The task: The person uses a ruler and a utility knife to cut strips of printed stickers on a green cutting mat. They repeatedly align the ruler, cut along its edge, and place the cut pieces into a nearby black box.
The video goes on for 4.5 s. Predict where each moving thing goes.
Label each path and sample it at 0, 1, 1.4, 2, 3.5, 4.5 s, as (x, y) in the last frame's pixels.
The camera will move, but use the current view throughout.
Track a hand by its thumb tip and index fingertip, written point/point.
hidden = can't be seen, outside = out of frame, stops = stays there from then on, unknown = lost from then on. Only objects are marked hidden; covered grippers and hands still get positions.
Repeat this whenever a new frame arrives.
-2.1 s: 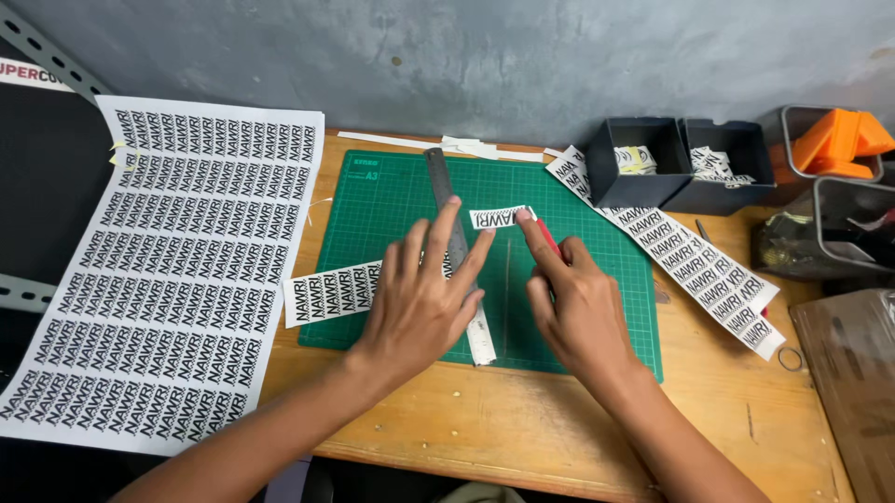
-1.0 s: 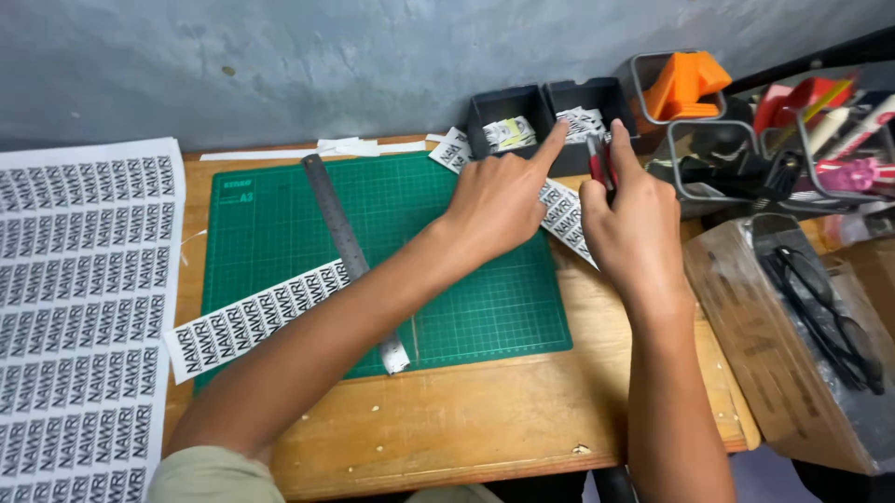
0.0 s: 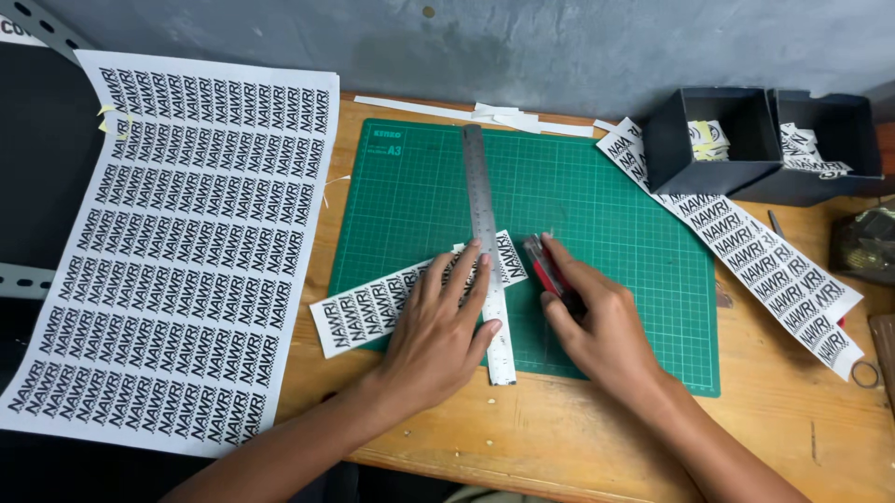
left hand: (494, 320)/(488, 261) (509, 321)/(487, 257) (518, 315)/(487, 255) stops

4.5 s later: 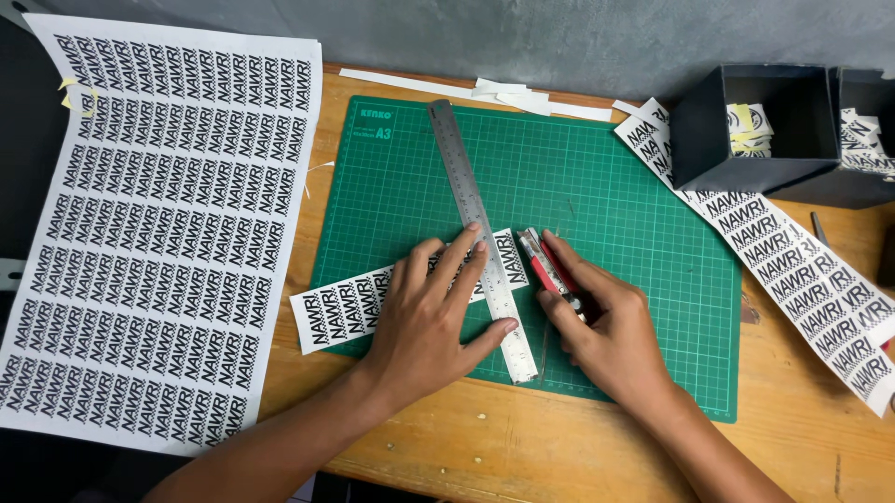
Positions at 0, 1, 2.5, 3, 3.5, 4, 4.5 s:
red utility knife: (550, 274) (550, 272) (552, 275) (522, 266) (504, 259) (523, 317) (580, 281)
short strip of NAWRI stickers: (406, 291) (405, 290) (404, 291) (393, 294) (395, 296) (389, 299) (385, 301)
single NAWRI sticker: hidden hidden hidden hidden hidden (547, 277) (529, 239)
left hand: (515, 319)/(485, 247) (514, 320)/(486, 250) (517, 322)/(489, 255) (513, 332)/(484, 257) (512, 335)/(484, 261) (518, 327)/(486, 258) (513, 332)/(506, 243)
right hand: (545, 293)/(542, 233) (546, 296)/(543, 232) (546, 296)/(541, 231) (528, 291)/(519, 237) (527, 296)/(505, 238) (546, 358)/(529, 293) (586, 308)/(583, 250)

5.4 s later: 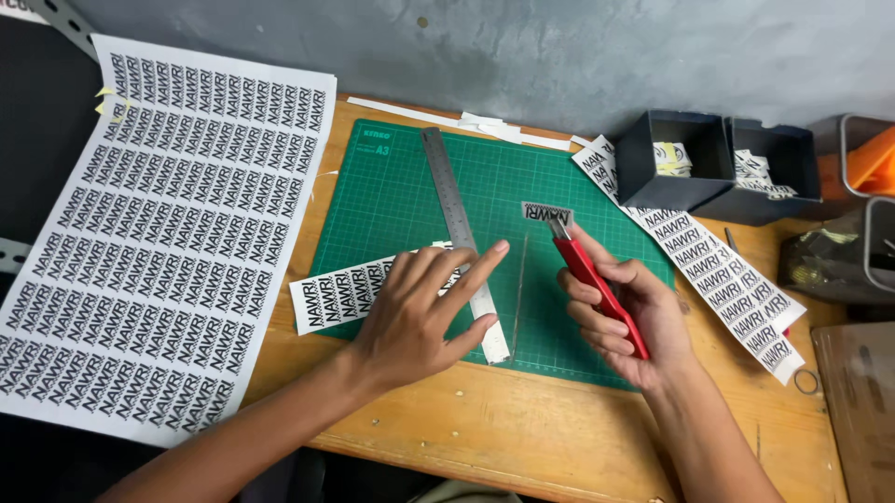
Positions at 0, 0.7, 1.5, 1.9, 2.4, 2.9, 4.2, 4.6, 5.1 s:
red utility knife: (597, 286) (779, 239) (540, 274) (515, 286) (513, 290) (521, 284) stops
short strip of NAWRI stickers: (378, 288) (378, 288) (380, 288) (393, 272) (397, 280) (401, 290) stops
single NAWRI sticker: (547, 214) (777, 166) hidden hidden hidden hidden hidden hidden hidden
left hand: (494, 314)/(506, 247) (693, 256)/(801, 173) (487, 295)/(507, 224) (480, 300)/(467, 234) (483, 307)/(468, 242) (489, 313)/(474, 246) (497, 323)/(475, 246) (499, 324)/(476, 248) (497, 323)/(476, 254)
right hand: (606, 271)/(561, 221) (800, 222)/(780, 229) (534, 304)/(532, 231) (510, 308)/(504, 247) (508, 315)/(523, 242) (514, 308)/(537, 229) stops

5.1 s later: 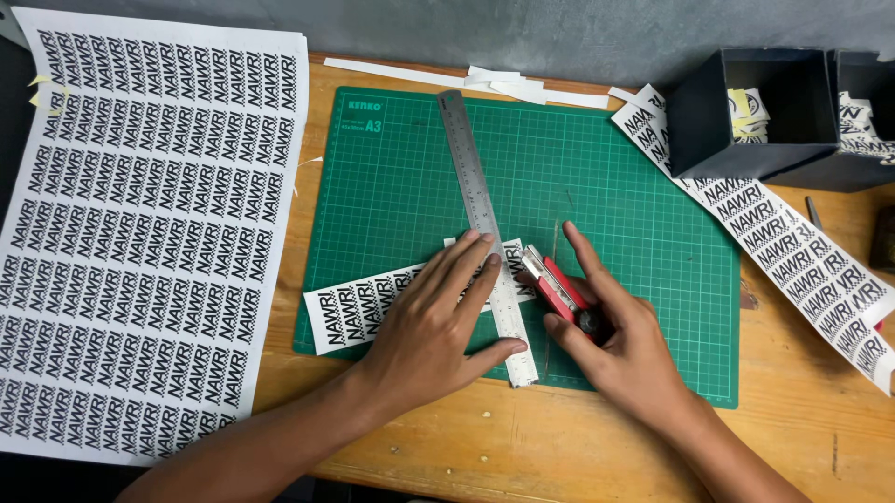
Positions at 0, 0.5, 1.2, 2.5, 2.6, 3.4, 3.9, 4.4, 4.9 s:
red utility knife: (558, 291) (560, 289) (561, 288) (619, 274) (619, 274) (617, 275) (616, 274) (555, 282) (523, 277)
right hand: (548, 318)/(568, 225) (549, 317)/(569, 223) (550, 316)/(570, 222) (605, 273)/(605, 212) (604, 273)/(606, 212) (601, 275)/(605, 212) (598, 274)/(590, 221) (550, 311)/(552, 236) (537, 313)/(522, 250)

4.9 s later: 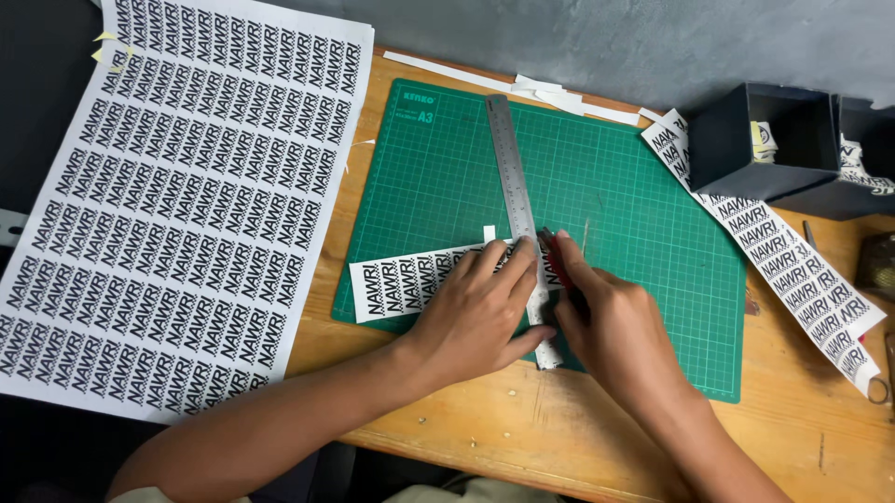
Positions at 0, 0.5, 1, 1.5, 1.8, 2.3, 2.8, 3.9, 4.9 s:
red utility knife: (558, 265) (553, 280) (565, 321) (645, 360) (634, 358) (732, 316) (885, 222) (589, 268) (600, 277)
short strip of NAWRI stickers: (453, 281) (447, 280) (440, 282) (442, 282) (444, 282) (452, 265) (452, 265) (466, 280) (475, 275)
single NAWRI sticker: hidden hidden (601, 287) (609, 287) (606, 288) (718, 226) outside hidden hidden
left hand: (546, 333)/(532, 263) (553, 332)/(531, 267) (551, 331)/(532, 268) (552, 327)/(589, 265) (551, 327)/(591, 266) (625, 334)/(727, 252) (826, 255)/outside (546, 339)/(518, 249) (553, 323)/(541, 242)
right hand: (569, 300)/(559, 241) (559, 334)/(559, 257) (576, 369)/(570, 300) (648, 394)/(649, 319) (630, 374)/(620, 301) (725, 336)/(723, 261) (879, 241)/outside (588, 300)/(595, 226) (593, 298)/(597, 235)

